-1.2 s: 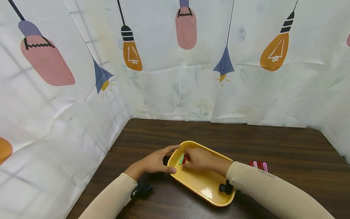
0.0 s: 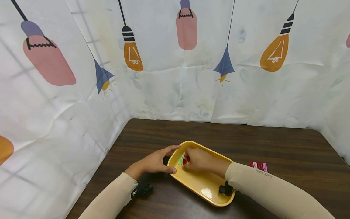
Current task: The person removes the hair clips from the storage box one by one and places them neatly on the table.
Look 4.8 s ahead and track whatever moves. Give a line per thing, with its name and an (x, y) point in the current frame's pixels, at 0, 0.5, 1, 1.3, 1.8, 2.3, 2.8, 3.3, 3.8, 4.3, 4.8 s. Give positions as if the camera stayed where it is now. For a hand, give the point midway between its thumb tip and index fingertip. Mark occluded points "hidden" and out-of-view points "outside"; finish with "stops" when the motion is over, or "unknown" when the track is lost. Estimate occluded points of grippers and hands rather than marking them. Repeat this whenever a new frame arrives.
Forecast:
red hair clip: (186, 159) (187, 158) (186, 156) (187, 154) (190, 151) (197, 148) (207, 146) (218, 146) (231, 148) (241, 154) (246, 161)
right hand: (180, 165) (181, 165) (180, 161) (181, 159) (185, 154) (192, 153) (201, 150) (214, 150) (227, 151) (237, 156) (241, 164)

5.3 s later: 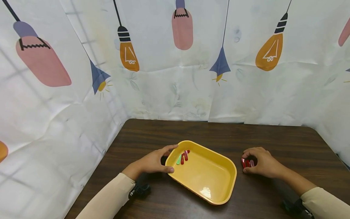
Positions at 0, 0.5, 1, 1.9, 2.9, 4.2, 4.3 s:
right hand: (239, 167) (240, 168) (238, 161) (218, 149) (196, 144) (177, 150) (177, 151)

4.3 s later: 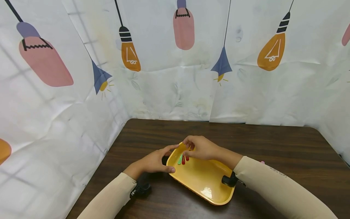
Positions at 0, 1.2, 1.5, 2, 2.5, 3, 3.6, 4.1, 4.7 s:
right hand: (178, 151) (178, 162) (178, 162) (178, 163) (181, 164) (181, 163) (181, 164) (181, 161) (179, 168)

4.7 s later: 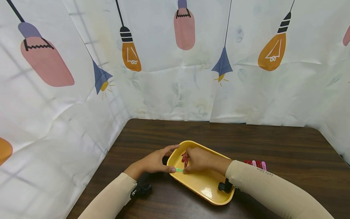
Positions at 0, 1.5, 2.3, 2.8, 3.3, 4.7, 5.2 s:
red hair clip: (186, 163) (186, 161) (188, 154) (195, 150) (208, 146) (244, 147) (253, 150)
right hand: (180, 168) (181, 167) (183, 158) (190, 154) (203, 149) (241, 149) (249, 152)

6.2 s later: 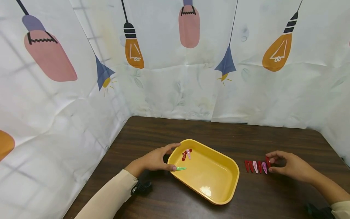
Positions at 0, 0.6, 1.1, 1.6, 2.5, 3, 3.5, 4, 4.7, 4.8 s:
right hand: (264, 165) (265, 170) (265, 168) (260, 156) (233, 148) (219, 147) (205, 147) (197, 148) (185, 153) (184, 154)

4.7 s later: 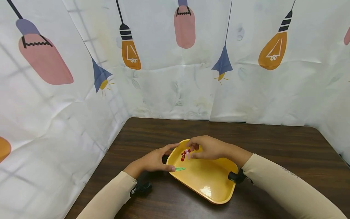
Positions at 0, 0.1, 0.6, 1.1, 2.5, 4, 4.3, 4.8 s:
right hand: (183, 153) (182, 154) (176, 161) (176, 169) stops

